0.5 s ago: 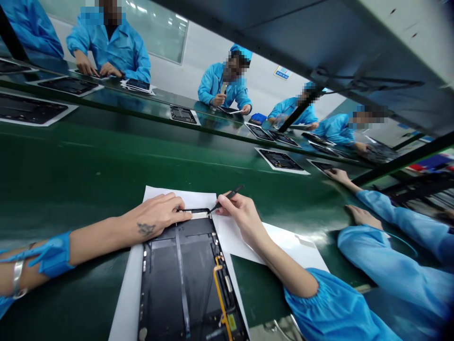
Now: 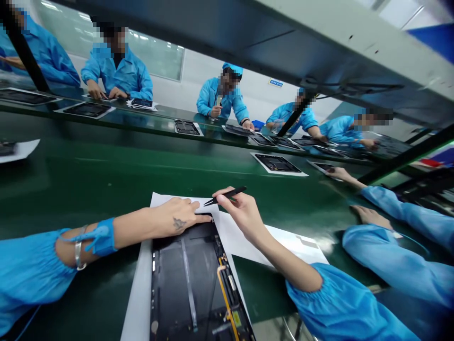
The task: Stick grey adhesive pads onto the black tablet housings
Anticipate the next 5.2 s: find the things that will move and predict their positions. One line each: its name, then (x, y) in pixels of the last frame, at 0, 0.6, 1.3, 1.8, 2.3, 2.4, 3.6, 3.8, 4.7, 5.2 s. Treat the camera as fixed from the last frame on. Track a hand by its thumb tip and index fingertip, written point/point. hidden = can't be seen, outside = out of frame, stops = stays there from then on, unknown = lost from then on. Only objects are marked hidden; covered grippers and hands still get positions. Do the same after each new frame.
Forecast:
black tweezers: (226, 195) (192, 220) (208, 234) (215, 218) (222, 214) (218, 220) (236, 197) (230, 200) hidden hidden
black tablet housing on white foam: (195, 282) (195, 282) (195, 282) (195, 282) (195, 282) (195, 282) (171, 137) (168, 143) (138, 144) (138, 144)
black tablet housing on white foam: (278, 164) (278, 164) (278, 164) (278, 164) (278, 164) (278, 164) (278, 164) (278, 164) (278, 164) (246, 158)
left hand: (191, 217)/(209, 217) (179, 221)/(186, 225) (178, 220)/(187, 224) (180, 220)/(188, 225) (183, 216)/(187, 222) (181, 214)/(184, 220) (148, 124)/(142, 119) (153, 134)/(147, 123) (187, 187)/(192, 179) (184, 185)/(190, 179)
right hand: (216, 195)/(212, 199) (197, 219)/(196, 225) (208, 231)/(198, 229) (211, 217)/(205, 223) (219, 213)/(210, 217) (215, 218)/(207, 222) (229, 196)/(230, 203) (224, 201)/(224, 206) (186, 213)/(182, 214) (225, 160)/(227, 157)

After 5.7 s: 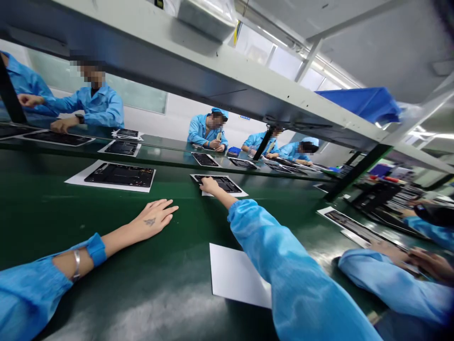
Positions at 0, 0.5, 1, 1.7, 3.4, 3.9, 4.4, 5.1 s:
black tweezers: hidden (295, 215) (355, 266) (324, 256) hidden hidden (214, 222) (199, 223)
black tablet housing on white foam: (220, 185) (174, 234) (179, 338) stops
grey adhesive pad: (298, 269) (298, 269) (298, 269) hidden hidden hidden (196, 239) (190, 249)
left hand: (170, 215)/(176, 208) (163, 259)/(173, 258) unknown
right hand: (198, 188)/(200, 184) (266, 220)/(238, 225) (342, 262)/(322, 258) (317, 253)/(310, 260) unknown

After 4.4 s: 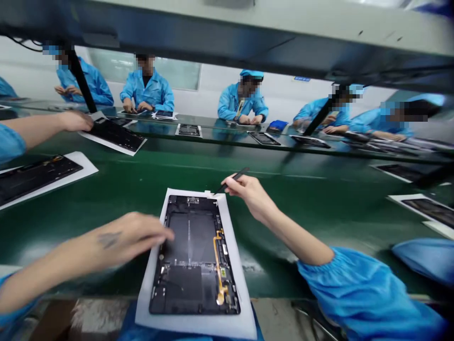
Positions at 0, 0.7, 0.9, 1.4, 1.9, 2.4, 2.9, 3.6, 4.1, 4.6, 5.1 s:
black tweezers: (231, 181) (219, 184) (218, 184) (218, 185) (218, 184) (218, 184) (222, 185) (216, 193) (233, 189) stops
grey adhesive pad: (215, 195) (208, 200) (208, 200) (208, 200) (207, 199) (206, 198) (208, 199) (203, 194) (208, 192) stops
right hand: (224, 179)/(223, 185) (211, 180)/(215, 191) (209, 181)/(215, 192) (210, 182)/(215, 192) (209, 181)/(216, 193) (209, 182)/(217, 193) (212, 182)/(217, 193) (206, 192)/(205, 200) (225, 186)/(225, 195) stops

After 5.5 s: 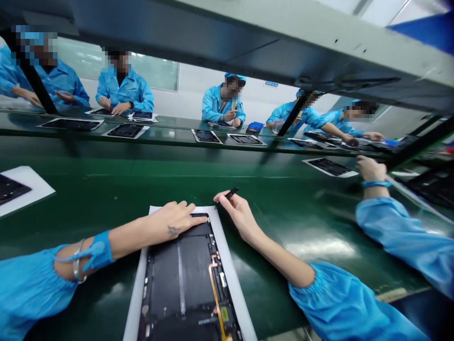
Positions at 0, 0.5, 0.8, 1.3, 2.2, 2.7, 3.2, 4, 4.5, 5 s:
black tweezers: (229, 195) (194, 217) (193, 217) (207, 228) (206, 220) (241, 201) (241, 208) (221, 215) (222, 214) (278, 191)
black tablet housing on white foam: (186, 279) (186, 279) (186, 279) (186, 279) (186, 279) (184, 260) (168, 149) (132, 154) stops
sheet of grey adhesive pads: hidden hidden hidden hidden hidden hidden hidden hidden outside (224, 189)
left hand: (183, 219)/(206, 218) (175, 218)/(183, 221) (177, 220)/(182, 224) (179, 219)/(184, 222) (182, 214)/(189, 217) (174, 195)/(169, 201) (152, 138)/(146, 133) outside outside (279, 258)/(261, 250)
right hand: (218, 196)/(215, 201) (195, 217)/(195, 221) (201, 217)/(199, 222) (206, 230)/(195, 226) (207, 219)/(194, 223) (233, 196)/(225, 197) (237, 205)/(227, 206) (220, 215)/(212, 218) (220, 214)/(213, 218) (268, 180)/(247, 194)

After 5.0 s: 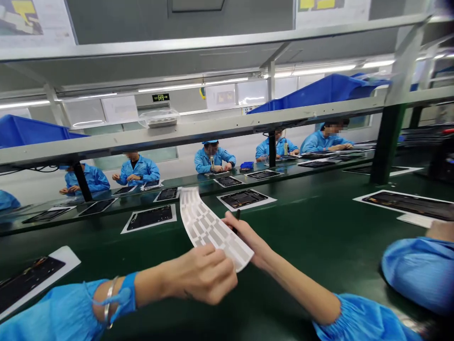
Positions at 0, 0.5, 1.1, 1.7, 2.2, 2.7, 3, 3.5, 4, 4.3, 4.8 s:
black tweezers: (236, 222) (278, 242) (243, 255) (242, 260) (239, 257) (268, 251) (259, 269) (252, 264) (248, 265) (247, 255) (244, 259)
black tablet housing on white foam: (245, 199) (245, 199) (245, 199) (229, 200) (185, 242) (176, 339) (181, 331) stops
sheet of grey adhesive pads: (209, 230) (277, 275) stops
left hand: (233, 273)/(225, 272) (226, 301)/(236, 278) (208, 218)/(216, 217) (217, 210)/(218, 209) (186, 259)/(192, 260) outside (233, 319)/(249, 299) (239, 320)/(253, 307) (237, 316)/(253, 307) (238, 320)/(255, 309) (219, 308)/(234, 290)
right hand: (222, 215)/(219, 229) (274, 250)/(275, 252) (246, 258)/(240, 258) (245, 263)/(238, 259) (236, 263)/(236, 264) (252, 243)/(249, 250) (250, 267)/(253, 272) (242, 260)/(251, 273) (239, 261)/(250, 275) (240, 248)/(249, 261) (235, 256)/(246, 266)

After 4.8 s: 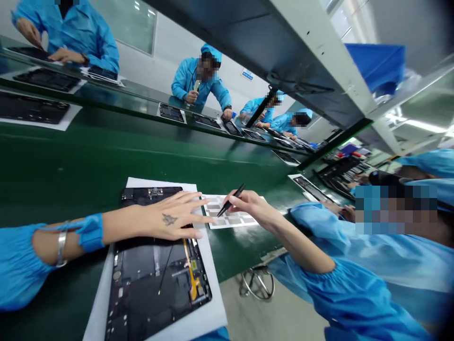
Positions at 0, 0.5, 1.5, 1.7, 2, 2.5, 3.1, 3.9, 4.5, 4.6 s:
black tweezers: (231, 200) (231, 203) (183, 177) (184, 178) (184, 178) (184, 178) (184, 178) (183, 178) (186, 179) (189, 179)
left hand: (197, 235)/(211, 221) (204, 243)/(216, 231) (149, 197)/(157, 201) (150, 197)/(157, 201) (150, 197)/(158, 202) (150, 197)/(157, 202) (149, 197)/(157, 201) (148, 196)/(156, 202) (146, 197)/(160, 201) (147, 197)/(160, 200)
right hand: (226, 197)/(225, 204) (226, 198)/(226, 210) (177, 172)/(183, 189) (178, 171)/(183, 189) (177, 171)/(183, 190) (177, 172)/(184, 190) (178, 171)/(184, 190) (176, 172)/(183, 190) (177, 173)/(181, 187) (180, 173)/(181, 186)

